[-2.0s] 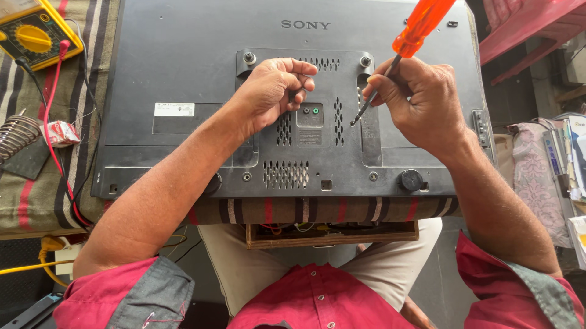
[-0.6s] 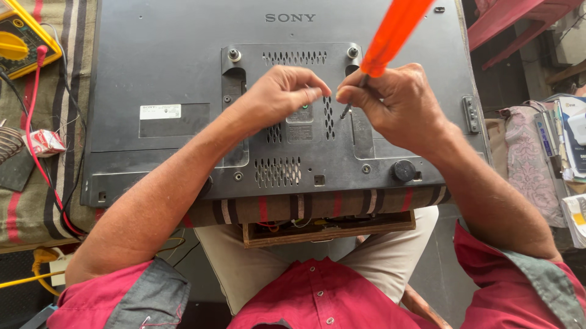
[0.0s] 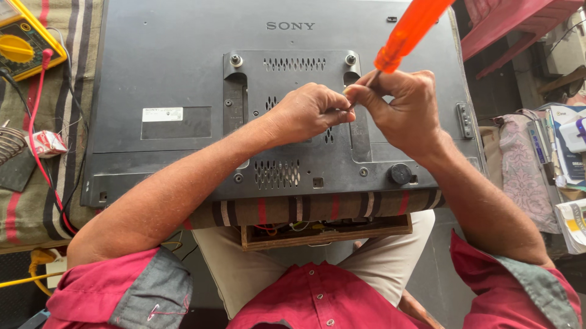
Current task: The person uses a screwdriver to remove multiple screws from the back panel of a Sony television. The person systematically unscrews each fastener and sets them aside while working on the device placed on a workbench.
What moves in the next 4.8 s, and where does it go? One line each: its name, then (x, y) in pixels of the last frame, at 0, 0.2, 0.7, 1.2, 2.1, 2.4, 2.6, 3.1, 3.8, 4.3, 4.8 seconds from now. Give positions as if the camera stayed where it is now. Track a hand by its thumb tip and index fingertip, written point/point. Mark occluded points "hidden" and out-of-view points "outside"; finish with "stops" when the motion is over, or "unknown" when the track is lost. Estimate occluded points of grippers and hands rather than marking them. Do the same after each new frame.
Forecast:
left hand: (353, 119)/(349, 117) (353, 118)/(348, 119) (349, 112)/(348, 115) (290, 70)/(308, 54) (293, 51)/(307, 52) (296, 52)/(301, 53) (299, 52)/(305, 57) (303, 61)/(312, 62) (313, 61)/(317, 69) stops
right hand: (353, 86)/(352, 86) (369, 73)/(364, 41) outside/(441, 4) outside/(456, 7) outside/(451, 17) outside/(443, 20) outside/(452, 9) outside/(440, 17) outside/(441, 10) outside/(433, 8) outside/(444, 8)

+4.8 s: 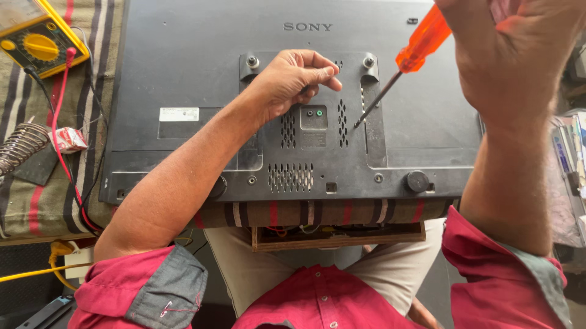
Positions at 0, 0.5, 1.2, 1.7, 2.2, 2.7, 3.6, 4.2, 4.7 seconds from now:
orange-handled screwdriver: (407, 65) (404, 69) (400, 62) (400, 73) (405, 65) (399, 63) (400, 69) (519, 19) (526, 19)
left hand: (333, 68)/(334, 71) (334, 69)/(333, 72) (333, 69)/(335, 71) (334, 65)/(333, 72) (333, 70)/(336, 69) (331, 70)/(337, 67) (336, 66)/(336, 72) (360, 50)/(365, 67) (365, 49)/(370, 71)
right hand: (476, 1)/(472, 13) outside/(460, 10) outside/(467, 9) (467, 5)/(479, 35) (463, 1)/(465, 12) outside/(444, 5) (404, 44)/(402, 35) (498, 19)/(486, 19) (499, 20)/(484, 20)

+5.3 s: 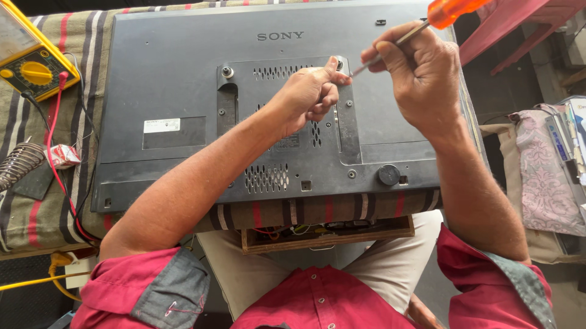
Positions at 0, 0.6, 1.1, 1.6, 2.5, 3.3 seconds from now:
orange-handled screwdriver: (437, 17) (397, 35) (382, 41) (386, 46) (381, 47) (392, 45)
small dark screw: (352, 76) (347, 104) hidden hidden hidden hidden
left hand: (332, 59)/(346, 82) (336, 69)/(346, 85) (356, 91)/(360, 88) (358, 94)/(356, 94) (360, 96)/(351, 100) (360, 95)/(351, 102)
right hand: (381, 42)/(379, 46) (368, 62)/(366, 66) (352, 68)/(362, 74) (354, 66)/(350, 67) (358, 63)/(358, 64) (356, 67)/(352, 66)

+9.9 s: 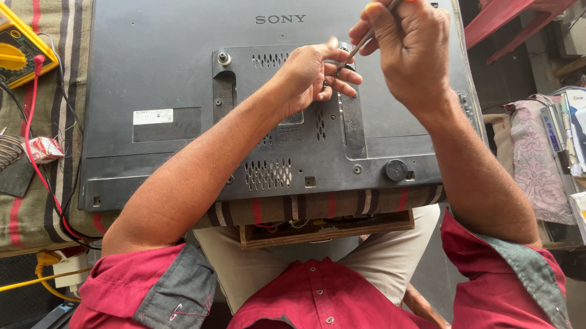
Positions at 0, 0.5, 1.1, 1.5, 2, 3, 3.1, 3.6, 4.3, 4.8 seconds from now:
orange-handled screwdriver: (389, 9) (394, 18) (396, 22) (398, 21) (399, 22) (436, 2) (441, 3) (434, 26) (510, 138) (491, 139)
small dark screw: (327, 83) (350, 64) (352, 71) (353, 74) (353, 75) (350, 69) (349, 69) (360, 81) (421, 171) (419, 174)
left hand: (330, 40)/(348, 59) (345, 76)/(358, 71) (350, 80)/(360, 79) (353, 80)/(361, 83) (350, 83)/(361, 83) (349, 74)/(357, 75) (348, 73)/(357, 74) (356, 91)/(368, 84) (360, 77)/(365, 84) (362, 80)/(366, 89)
right hand: (375, 6)/(367, 23) outside/(384, 12) outside/(384, 14) outside/(387, 14) outside/(386, 16) (405, 7)/(394, 14) (403, 18)/(392, 20) (412, 33)/(405, 43) (456, 147)/(455, 147) (447, 151)/(448, 151)

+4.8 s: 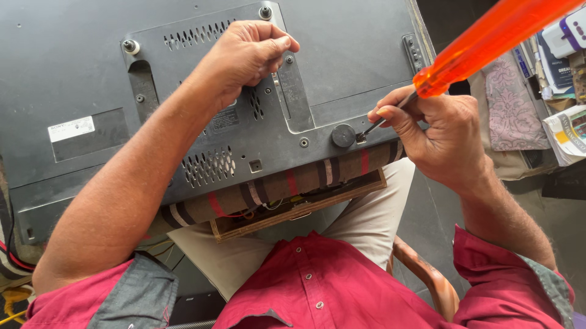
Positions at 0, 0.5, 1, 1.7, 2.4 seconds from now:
orange-handled screwdriver: (427, 84) (415, 98) (422, 108) (420, 104) (410, 90)
left hand: (287, 42)/(295, 51) (355, 130)/(355, 125) (376, 141)/(376, 131) (379, 140)/(382, 125) (382, 137)/(380, 126)
right hand: (384, 106)/(386, 105) (378, 120)/(378, 113) (384, 126)/(385, 118) (378, 113)/(389, 108) (380, 116)/(379, 114)

